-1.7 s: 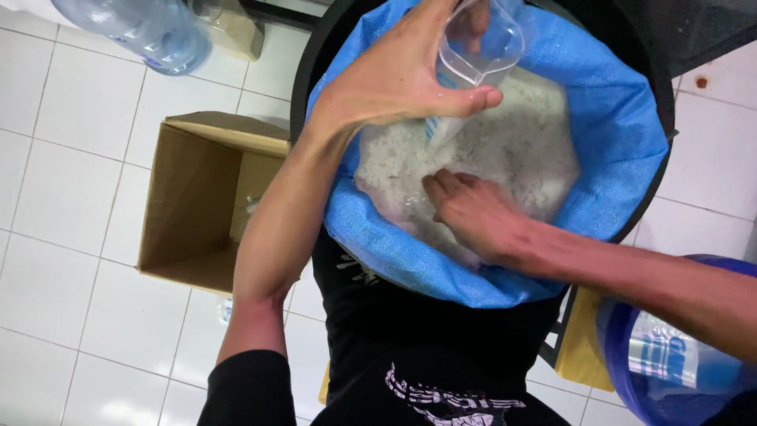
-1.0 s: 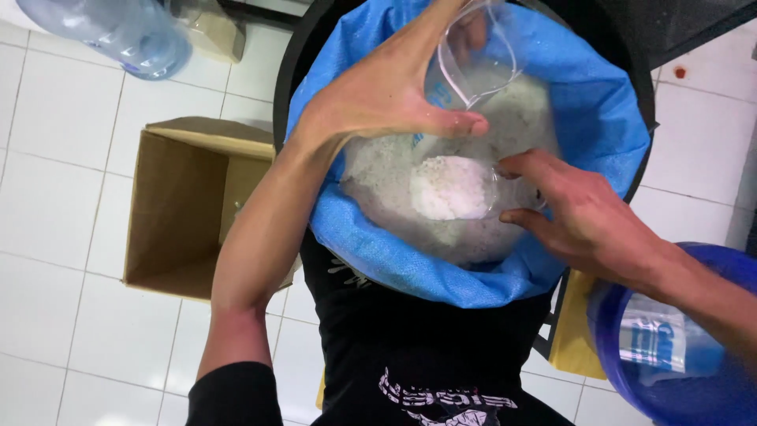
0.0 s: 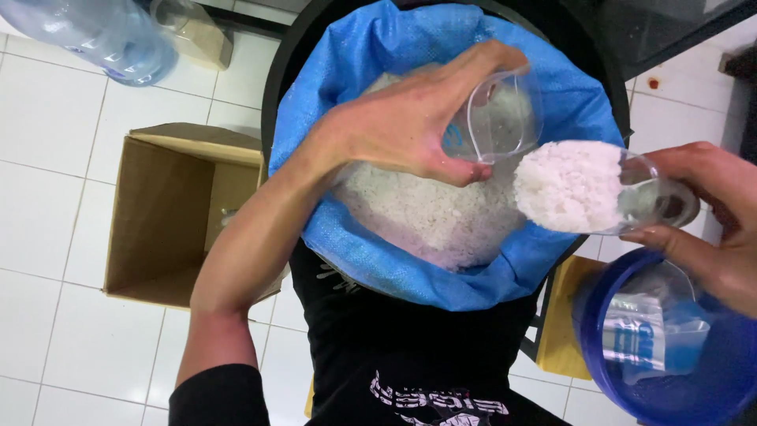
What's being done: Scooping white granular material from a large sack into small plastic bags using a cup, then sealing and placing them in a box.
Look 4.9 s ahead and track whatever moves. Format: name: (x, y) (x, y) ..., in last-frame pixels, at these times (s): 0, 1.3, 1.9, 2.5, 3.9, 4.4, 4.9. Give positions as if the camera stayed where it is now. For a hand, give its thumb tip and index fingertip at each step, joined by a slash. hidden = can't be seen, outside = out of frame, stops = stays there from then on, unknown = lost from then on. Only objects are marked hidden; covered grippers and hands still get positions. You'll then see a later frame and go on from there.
clear cut-bottle scoop: (603, 189) (570, 130) (492, 203) (429, 214) (604, 96) (584, 136) (562, 179)
clear zip bag with blue print: (491, 124) (491, 147) (451, 95) (450, 90) (487, 123) (489, 126) (443, 80)
left hand: (489, 175)/(525, 70) (509, 184)/(527, 105) (479, 113)/(477, 41) (473, 111)/(473, 43) (502, 159)/(518, 74) (503, 162)/(520, 80) (463, 93)/(454, 78)
right hand: (625, 235)/(633, 166) (637, 158)/(626, 95) (555, 220)/(521, 159) (450, 220)/(428, 196) (672, 134)/(675, 44) unknown

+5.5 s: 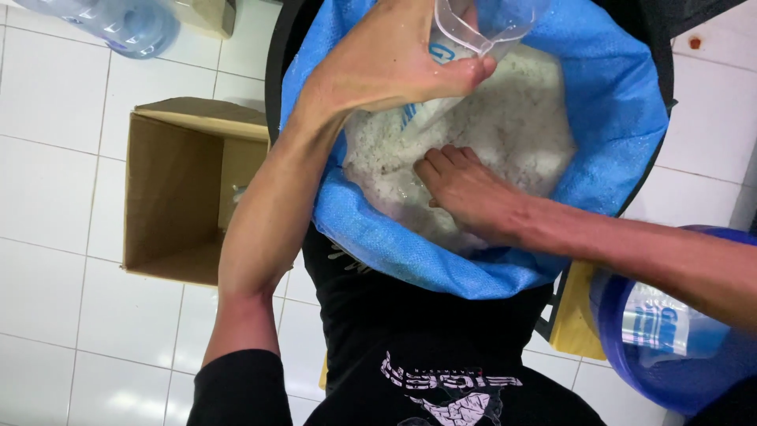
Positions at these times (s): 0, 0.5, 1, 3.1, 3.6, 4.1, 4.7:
clear cut-bottle scoop: (428, 207) (481, 168) (616, 134) hidden (495, 182) (447, 199) (514, 184)
clear zip bag with blue print: (461, 53) (466, 55) (481, 60) (480, 64) (482, 57) stops
left hand: (482, 70)/(464, 42) (495, 81)/(487, 21) (499, 105)/(488, 39) (491, 81)/(498, 21) (488, 78)/(489, 22) (515, 76)/(501, 22) (499, 82)/(519, 1)
right hand: (434, 201)/(425, 180) (517, 195)/(513, 146) (636, 188)/(652, 98) unknown

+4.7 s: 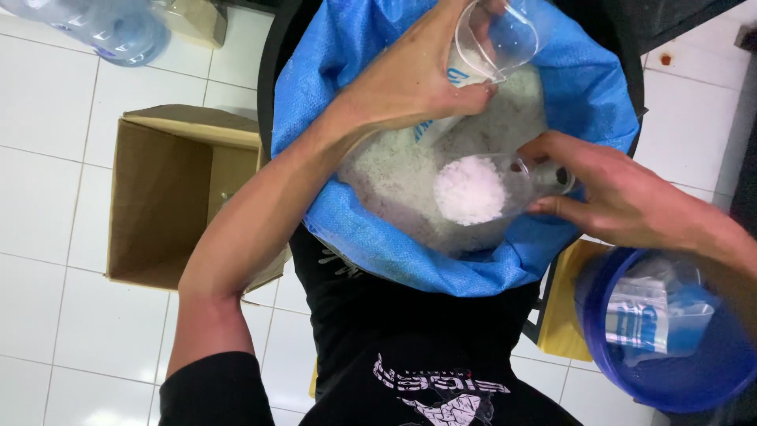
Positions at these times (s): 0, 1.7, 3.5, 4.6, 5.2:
clear cut-bottle scoop: (503, 186) (602, 170) (646, 65) (601, 47) (643, 35)
clear zip bag with blue print: (475, 65) (456, 80) (495, 88) (507, 78) (497, 72)
left hand: (487, 88)/(505, 13) (450, 106)/(464, 50) (511, 132)/(534, 19) (517, 128)/(535, 26) (512, 122)/(526, 15)
right hand: (534, 211)/(519, 163) (665, 200)/(643, 112) (683, 117)/(706, 26) (618, 44)/(605, 16) (672, 71)/(656, 47)

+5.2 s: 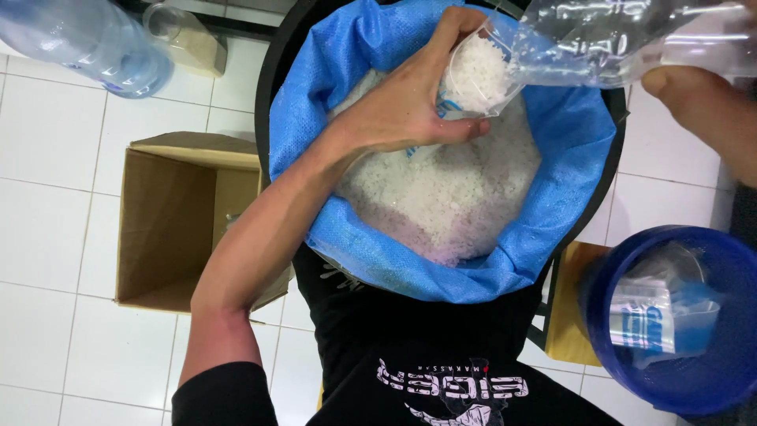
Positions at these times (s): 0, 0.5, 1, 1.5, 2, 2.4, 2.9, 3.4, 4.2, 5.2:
clear cut-bottle scoop: (615, 41) (569, 177) (462, 184) (477, 199) stops
clear zip bag with blue print: (473, 83) (462, 89) (459, 90) (486, 86) (467, 125) stops
left hand: (492, 129)/(494, 30) (464, 36)/(483, 45) (463, 31)/(458, 45) (450, 43)/(457, 46) (466, 111)/(455, 101) (454, 99)/(451, 81) (467, 105)/(466, 103) (467, 106)/(464, 104) (470, 106)/(466, 105) (449, 93)/(446, 100)
right hand: (651, 73)/(634, 51) (587, 215)/(585, 141) (451, 173)/(485, 146) (562, 72)/(556, 78) (497, 129)/(507, 95) (503, 91)/(505, 94) (475, 100)/(485, 98) (473, 104)/(478, 95) (468, 100)/(476, 98) (507, 74)/(512, 85)

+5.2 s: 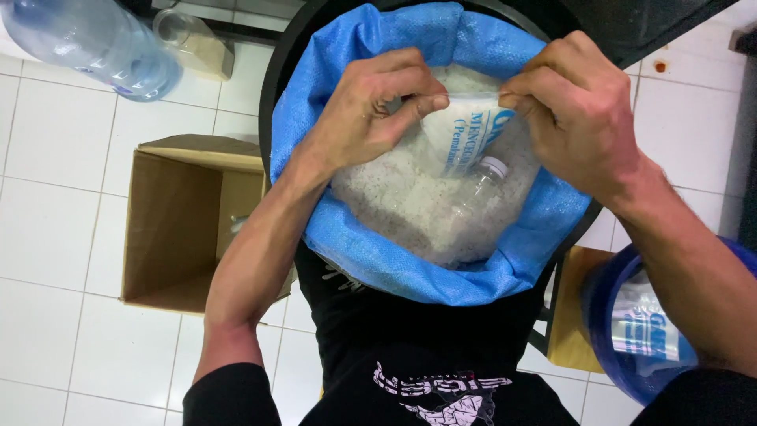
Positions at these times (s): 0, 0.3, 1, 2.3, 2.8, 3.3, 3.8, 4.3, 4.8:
left hand: (446, 99)/(443, 106) (449, 92)/(442, 103) (481, 115)/(477, 88) (497, 101)/(478, 101) (478, 111)/(465, 102) (470, 111)/(464, 105) (456, 111)/(447, 106) (450, 109)/(428, 114) (453, 113)/(430, 119)
right hand: (504, 80)/(510, 91) (548, 78)/(548, 87) (525, 92)/(533, 95) (504, 91)/(509, 99) (501, 95)/(507, 101) (488, 95)/(494, 106) (480, 93)/(486, 106) (459, 91)/(468, 102) (499, 103)/(526, 111)

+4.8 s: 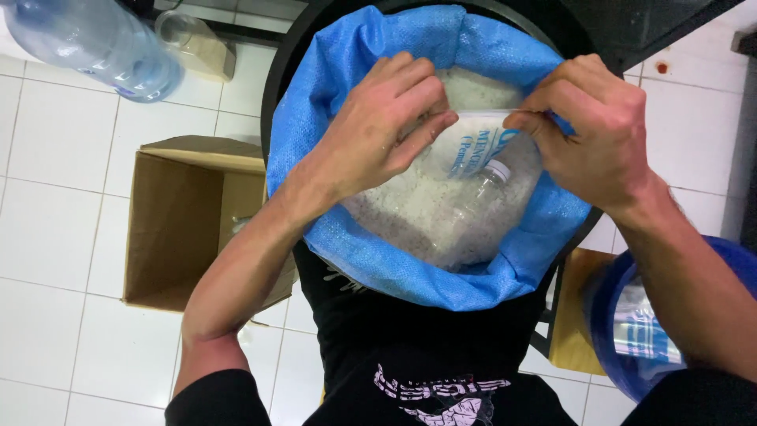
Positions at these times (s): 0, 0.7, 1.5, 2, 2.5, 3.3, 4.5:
clear zip bag with blue print: (471, 142) (474, 141) (278, 94) (25, 278) (209, 232) (219, 233) hidden
left hand: (456, 116)/(433, 122) (457, 116)/(433, 119) (305, 172)/(236, 82) (5, 296)/(6, 276) (207, 223)/(211, 239) (266, 258)/(251, 266) (466, 207)/(492, 149)

